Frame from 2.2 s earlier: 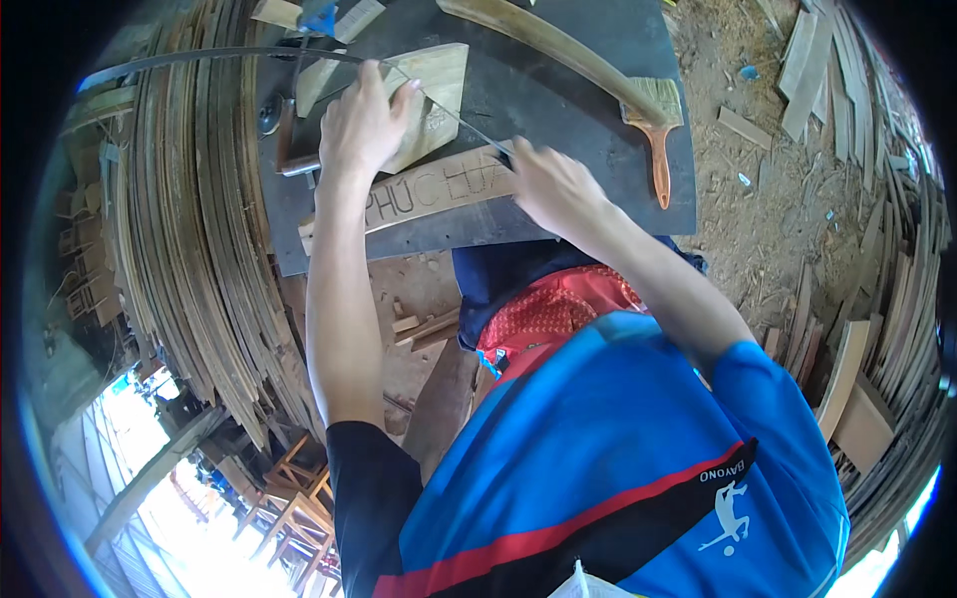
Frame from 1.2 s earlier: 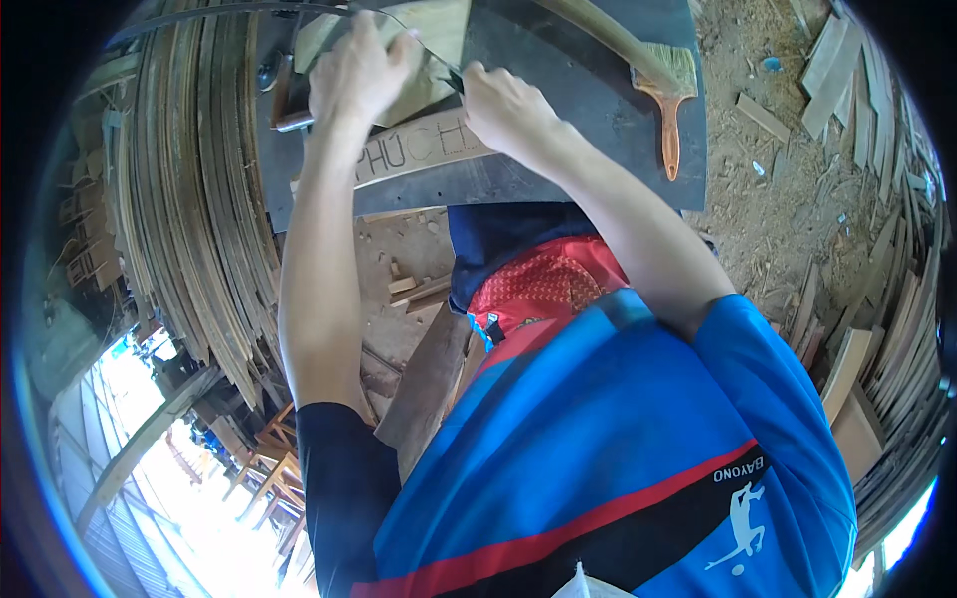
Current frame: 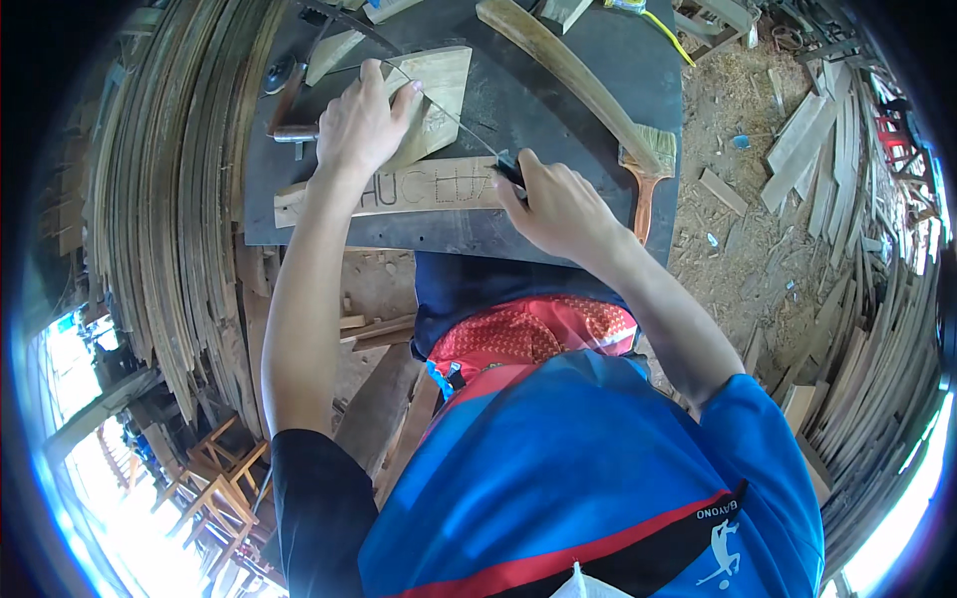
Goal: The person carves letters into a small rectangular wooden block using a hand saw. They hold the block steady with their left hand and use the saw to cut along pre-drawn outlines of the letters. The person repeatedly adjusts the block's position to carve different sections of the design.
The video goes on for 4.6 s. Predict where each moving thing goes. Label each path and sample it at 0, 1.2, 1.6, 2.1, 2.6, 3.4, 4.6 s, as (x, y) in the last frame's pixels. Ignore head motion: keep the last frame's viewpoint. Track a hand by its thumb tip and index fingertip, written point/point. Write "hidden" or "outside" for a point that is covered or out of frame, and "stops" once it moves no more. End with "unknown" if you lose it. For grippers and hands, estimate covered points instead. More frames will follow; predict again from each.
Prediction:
small pale wooden block: (426, 102) (460, 90) (468, 88) (448, 91) (439, 96) (424, 102) (410, 113)
narrow hand saw with dark handle: (473, 135) (449, 98) (457, 98) (436, 99) (474, 144) (477, 149) (517, 194)
left hand: (414, 82)/(374, 77) (449, 80)/(413, 70) (457, 76)/(425, 68) (438, 79)/(404, 66) (431, 77)/(394, 67) (408, 72)/(370, 68) (398, 122)/(370, 108)
right hand: (513, 184)/(533, 182) (469, 135)/(490, 141) (473, 139)/(493, 143) (456, 146)/(479, 144) (509, 188)/(529, 194) (520, 204)/(535, 210) (556, 251)/(570, 261)

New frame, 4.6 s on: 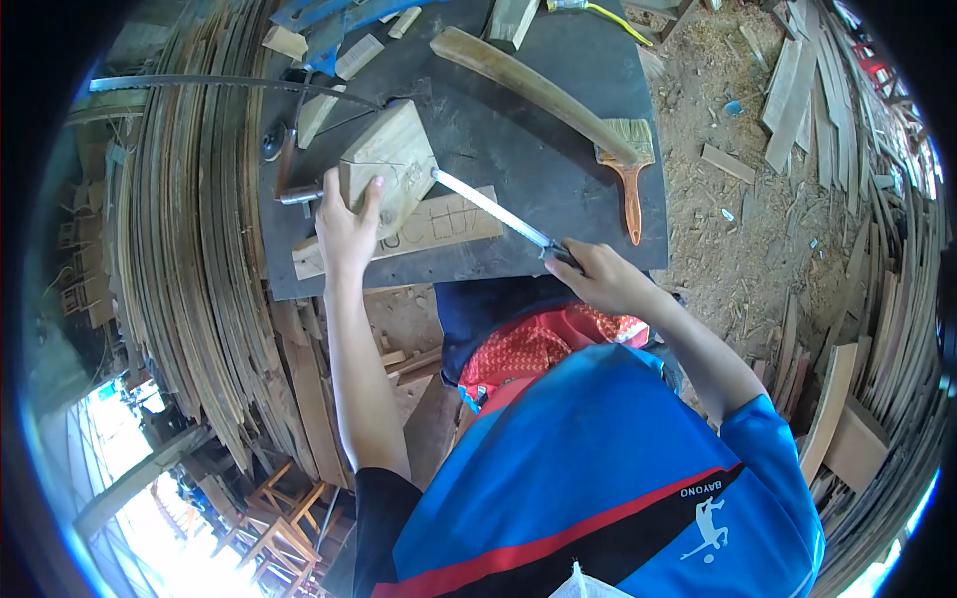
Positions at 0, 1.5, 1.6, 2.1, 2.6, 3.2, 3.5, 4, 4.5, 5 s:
small pale wooden block: (390, 164) (445, 118) (466, 108) (430, 128) (428, 138) (410, 159) (417, 142) (407, 144) (413, 144) (410, 154)
narrow hand saw with dark handle: (505, 217) (550, 174) (587, 152) (619, 97) (625, 131) (523, 156) (527, 163) (518, 179) (507, 179) (530, 152)
left hand: (380, 176)/(354, 167) (461, 117)/(431, 118) (483, 110)/(446, 111) (444, 135)/(424, 133) (440, 148)/(423, 134) (404, 170)/(383, 146) (413, 149)/(394, 127) (403, 144)/(381, 135) (406, 142)/(380, 137) (403, 127)/(384, 131)
right hand: (551, 263)/(570, 269) (599, 228)/(612, 221) (641, 206)/(656, 197) (644, 126)/(650, 141) (638, 178)/(650, 183) (558, 218)/(580, 217) (562, 225)/(581, 225) (554, 238)/(573, 233) (552, 235)/(569, 228) (562, 222)/(565, 210)

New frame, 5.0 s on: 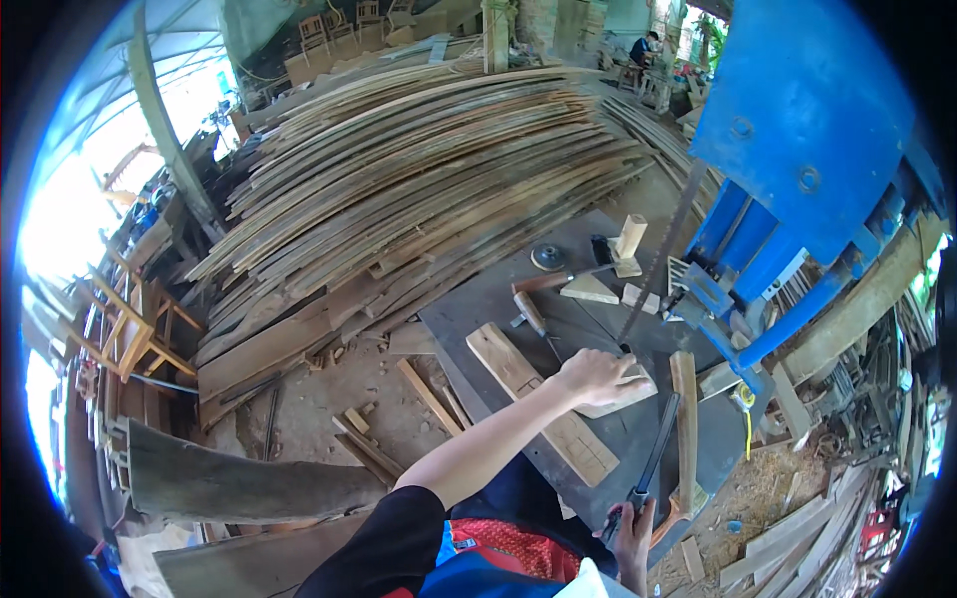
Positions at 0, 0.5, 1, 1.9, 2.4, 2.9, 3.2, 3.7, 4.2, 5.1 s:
narrow hand saw with dark handle: (655, 456) (653, 431) (628, 369) (624, 396) (627, 386) (628, 397) (619, 378) (622, 402) (618, 405) (625, 415)
left hand: (646, 382)/(624, 362) (644, 386)/(629, 365) (618, 384)/(598, 370) (645, 405)/(627, 389) (649, 395)/(632, 374) (582, 533)/(599, 540) (580, 506)/(598, 518) (620, 393)/(600, 360) (622, 394)/(611, 367) (630, 390)/(622, 368)
right hand: (627, 503)/(633, 499) (634, 481)/(627, 485) (632, 431)/(636, 436) (620, 442)/(624, 448) (624, 438)/(629, 445) (625, 436)/(630, 442) (618, 434)/(623, 440) stops

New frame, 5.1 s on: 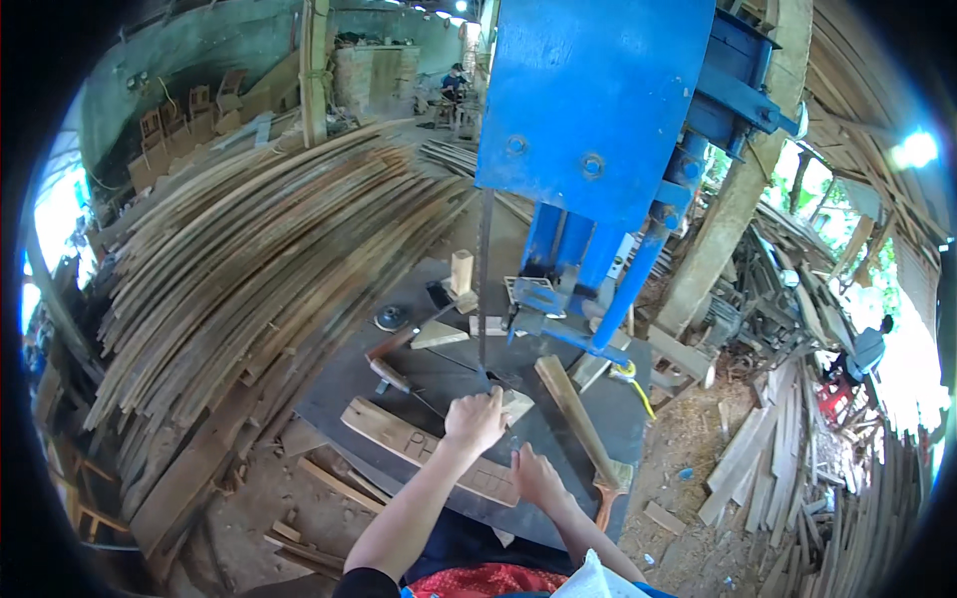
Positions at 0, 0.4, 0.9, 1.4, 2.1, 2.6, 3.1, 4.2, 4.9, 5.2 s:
small pale wooden block: (508, 408) (507, 408) (508, 407) (509, 406) (507, 413) (454, 434) (454, 434) (483, 414) (494, 421) (527, 429)
left hand: (506, 415)/(490, 398) (506, 417)/(490, 399) (508, 416)/(492, 391) (512, 415)/(494, 400) (513, 419)/(490, 403) (459, 592)/(502, 596) outside (480, 423)/(462, 386) (486, 436)/(474, 405) (518, 440)/(515, 412)
right hand: (513, 455)/(523, 457) (511, 456)/(522, 458) (521, 475)/(530, 476) (526, 473)/(540, 464) (525, 484)/(535, 476) (537, 473)/(545, 472) (535, 471)/(545, 473) (517, 481)/(522, 475) (507, 476)/(513, 464) (524, 461)/(531, 461)

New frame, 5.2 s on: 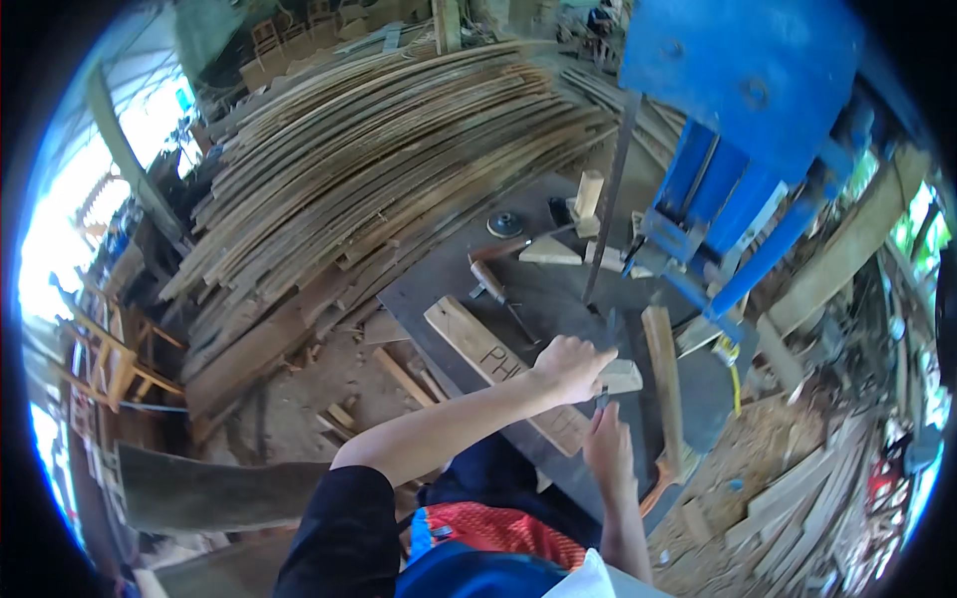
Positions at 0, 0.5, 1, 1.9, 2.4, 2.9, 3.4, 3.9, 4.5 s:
small pale wooden block: (612, 378) (604, 357) (600, 328) (608, 338) (601, 338) (607, 343) (608, 344) (607, 342) (607, 335)
narrow hand saw with dark handle: (606, 389) (592, 352) (589, 323) (590, 352) (588, 340) (591, 331) (595, 335) (592, 340) (588, 324)
left hand: (600, 387)/(606, 355) (585, 374)/(582, 345) (582, 344)/(577, 315) (586, 347)/(582, 316) (583, 347)/(585, 315) (586, 355)/(595, 322) (587, 356)/(593, 325) (584, 353)/(586, 329) (588, 344)/(588, 316)
right hand: (597, 411)/(604, 414) (588, 390)/(594, 387) (586, 360)/(599, 352) (577, 368)/(600, 363) (586, 363)/(598, 360) (589, 363)/(600, 366) (590, 370)/(601, 372) (589, 369)/(598, 372) (585, 364)/(599, 367)

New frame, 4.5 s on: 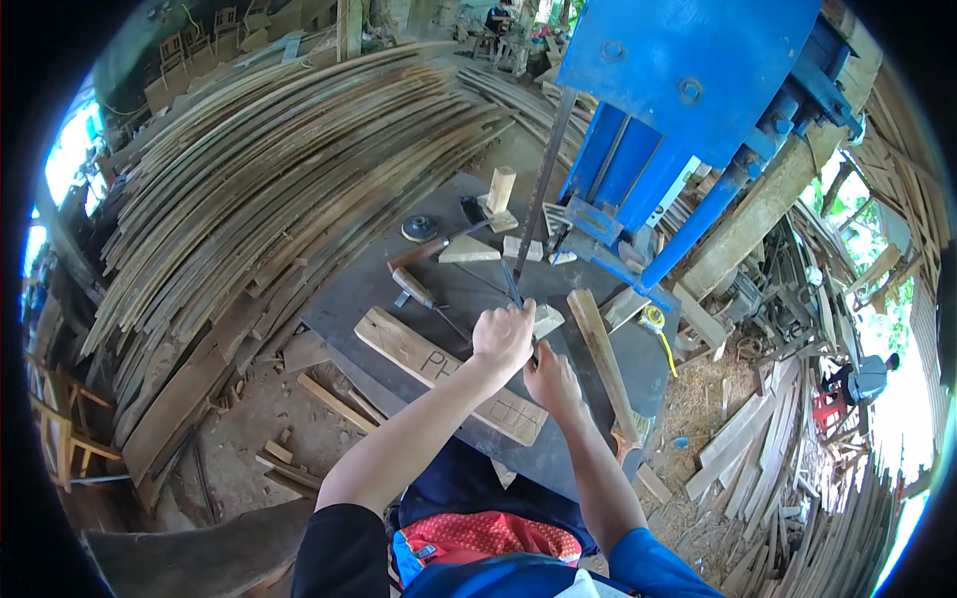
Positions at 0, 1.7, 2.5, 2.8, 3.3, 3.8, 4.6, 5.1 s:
narrow hand saw with dark handle: (522, 315) (537, 364) (549, 381) (539, 387) (546, 390) (541, 395) (534, 363) (533, 365)
left hand: (526, 335)/(522, 307) (523, 327)/(509, 300) (537, 350)/(529, 325) (524, 348)/(516, 324) (531, 345)/(522, 320) (528, 341)/(514, 319) (527, 352)/(523, 330) (533, 350)/(528, 322)
right hand: (526, 355)/(539, 355) (544, 400)/(558, 403) (553, 410)/(567, 414) (542, 421)/(556, 422) (554, 427)/(565, 432) (545, 428)/(556, 433) (539, 392)/(550, 400) (535, 389)/(541, 394)

